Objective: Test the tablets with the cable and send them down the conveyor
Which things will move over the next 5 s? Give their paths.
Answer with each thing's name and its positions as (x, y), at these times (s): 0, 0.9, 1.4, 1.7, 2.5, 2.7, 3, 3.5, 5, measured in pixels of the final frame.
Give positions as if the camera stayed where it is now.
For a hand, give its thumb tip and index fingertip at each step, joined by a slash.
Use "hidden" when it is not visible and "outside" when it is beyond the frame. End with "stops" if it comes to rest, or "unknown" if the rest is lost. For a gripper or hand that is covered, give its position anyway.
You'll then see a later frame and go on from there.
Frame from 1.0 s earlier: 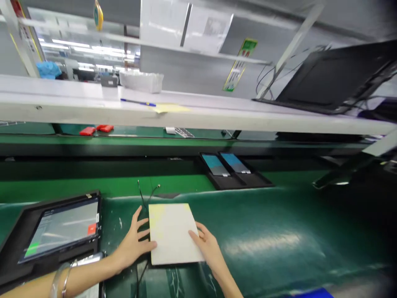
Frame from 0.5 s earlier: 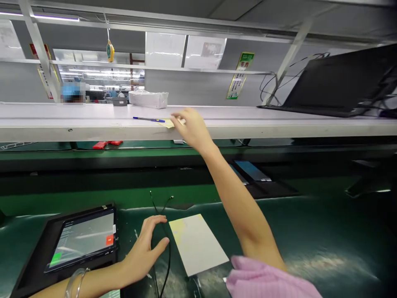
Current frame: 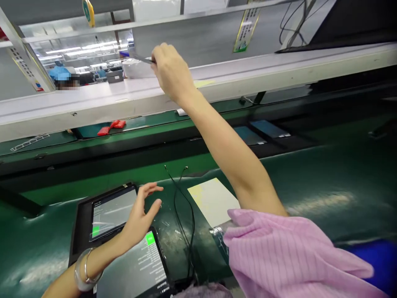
white and yellow label sheet: (213, 201) (213, 201) (213, 201) (209, 223) (210, 220) (210, 220) (212, 221) (212, 221) (210, 219)
blue ballpoint pen: (182, 140) (226, 218) (228, 216) (225, 230) (236, 228) (237, 228) (236, 229) (234, 229) (237, 230)
blue pen cap: hidden (219, 246) (203, 288) (229, 266) stops
left hand: (158, 199)/(157, 186) (216, 242)/(221, 230) (200, 288)/(203, 281) (225, 265)/(229, 266) (223, 267)/(222, 267) (223, 266)/(221, 266) (226, 265)/(220, 263) (227, 266)/(220, 264) (222, 264)/(222, 266)

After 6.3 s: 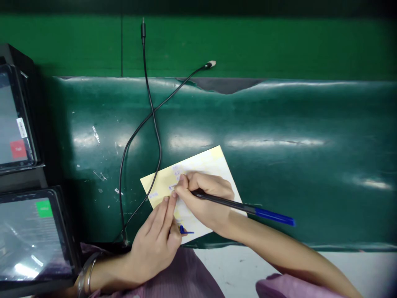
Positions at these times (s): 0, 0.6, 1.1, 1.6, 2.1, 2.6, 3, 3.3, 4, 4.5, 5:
blue ballpoint pen: (236, 204) (236, 204) (234, 204) (237, 206) (239, 208) (245, 208) (241, 208) (240, 207) (245, 207) stops

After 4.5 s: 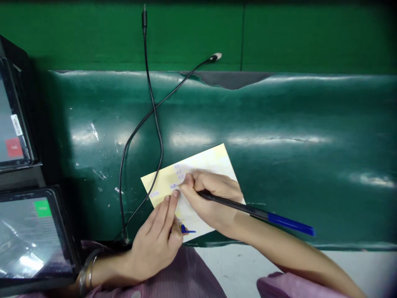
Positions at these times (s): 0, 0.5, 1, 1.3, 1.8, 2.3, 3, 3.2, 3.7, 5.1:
blue ballpoint pen: (248, 209) (249, 208) (252, 210) (253, 212) (269, 204) outside outside outside outside hidden
blue pen cap: (186, 229) (186, 230) (186, 230) (187, 230) (186, 229) (175, 271) outside outside outside hidden
left hand: (176, 225)/(175, 223) (174, 225)/(176, 224) (176, 225)/(176, 225) (175, 226)/(175, 224) (177, 225)/(175, 221) (171, 268)/(178, 276) outside outside outside outside
right hand: (187, 174)/(206, 202) (188, 173)/(204, 199) (188, 175)/(207, 199) (188, 176)/(207, 201) (200, 171)/(219, 195) outside outside outside outside unknown

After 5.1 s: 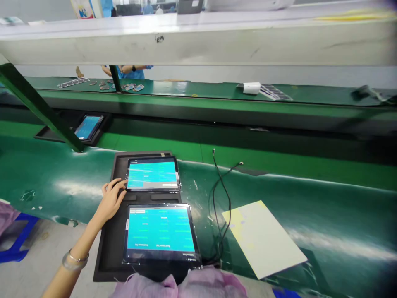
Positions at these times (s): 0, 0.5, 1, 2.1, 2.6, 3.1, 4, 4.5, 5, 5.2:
black test cable: (215, 189) (215, 189) (215, 189) hidden (227, 200) (230, 209) (208, 193) stops
black test cable: (229, 199) (229, 199) (229, 199) (229, 199) (229, 199) (229, 199) (228, 213) (229, 233) (208, 220) (205, 224)
left hand: (123, 191)/(126, 185) (126, 193)/(130, 191) (156, 243)/(158, 237) (123, 204)/(127, 199) (115, 178)/(117, 176) (121, 176)/(121, 174) (124, 177)/(118, 173) (133, 185)/(134, 178) (126, 195)/(127, 187) (121, 209)/(119, 200)

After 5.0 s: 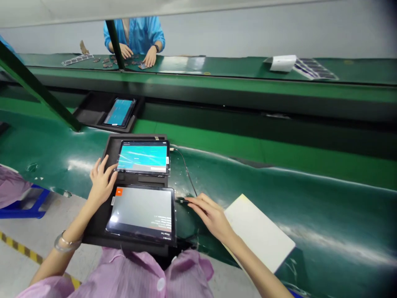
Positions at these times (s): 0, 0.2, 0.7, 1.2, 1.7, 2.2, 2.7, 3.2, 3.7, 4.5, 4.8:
white and yellow label sheet: (257, 235) (257, 235) (257, 235) (257, 235) (257, 235) (257, 235) (257, 235) (257, 235) (256, 241) outside (277, 248)
black test cable: (189, 178) (189, 178) (189, 178) (189, 178) (189, 178) (189, 178) (189, 178) (207, 189) (198, 204) stops
black test cable: (192, 204) (190, 207) (189, 207) (186, 203) (209, 209) (189, 202) (195, 197) stops
left hand: (115, 173)/(118, 166) (109, 185)/(109, 177) (112, 199)/(110, 191) (114, 178)/(112, 167) (112, 187)/(112, 174) (176, 228)/(178, 213) (175, 182)/(180, 169) (172, 163)/(171, 160) (186, 173)/(194, 165) (276, 274)/(268, 241) (252, 239)/(236, 228)
right hand: (193, 206)/(185, 201) (188, 208)/(182, 206) (182, 207)/(177, 204) (182, 200)/(182, 183) (177, 209)/(173, 193) (180, 204)/(179, 208) (197, 163)/(196, 148) (172, 152)/(172, 155) (249, 207)/(252, 188) outside (301, 285)/outside

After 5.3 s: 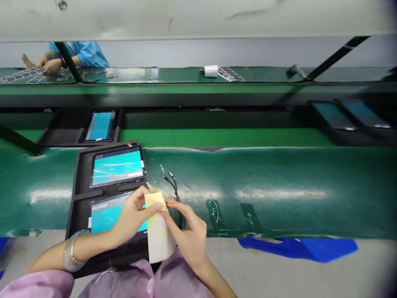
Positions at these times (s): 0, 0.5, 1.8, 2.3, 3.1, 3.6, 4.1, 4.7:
white and yellow label sheet: (159, 227) (114, 255) (58, 241) (157, 254) (223, 186) stops
black test cable: (176, 189) (176, 189) (176, 189) (176, 189) (176, 189) (199, 199) (231, 204) (253, 209)
black test cable: (172, 185) (172, 185) (172, 185) (172, 185) (172, 185) (204, 189) (235, 210) (254, 215)
black tray with two tablets: (109, 195) (109, 195) (109, 195) (109, 195) (110, 188) (124, 191) (158, 180) (174, 141)
small handwritten sticker: hidden hidden (133, 204) (133, 201) (132, 198) (149, 189) (180, 161) hidden
left hand: (162, 205)/(153, 204) (109, 288)/(106, 288) (39, 248)/(14, 258) outside/(84, 285) (78, 209)/(72, 201) (97, 221)/(84, 203) (162, 223)/(165, 215) (201, 167)/(198, 162)
right hand: (166, 213)/(168, 205) (129, 276)/(122, 269) (121, 233)/(132, 244) (140, 252)/(130, 224) (184, 205)/(187, 199) (205, 194)/(201, 192) (233, 208)/(229, 202) (249, 210)/(251, 202)

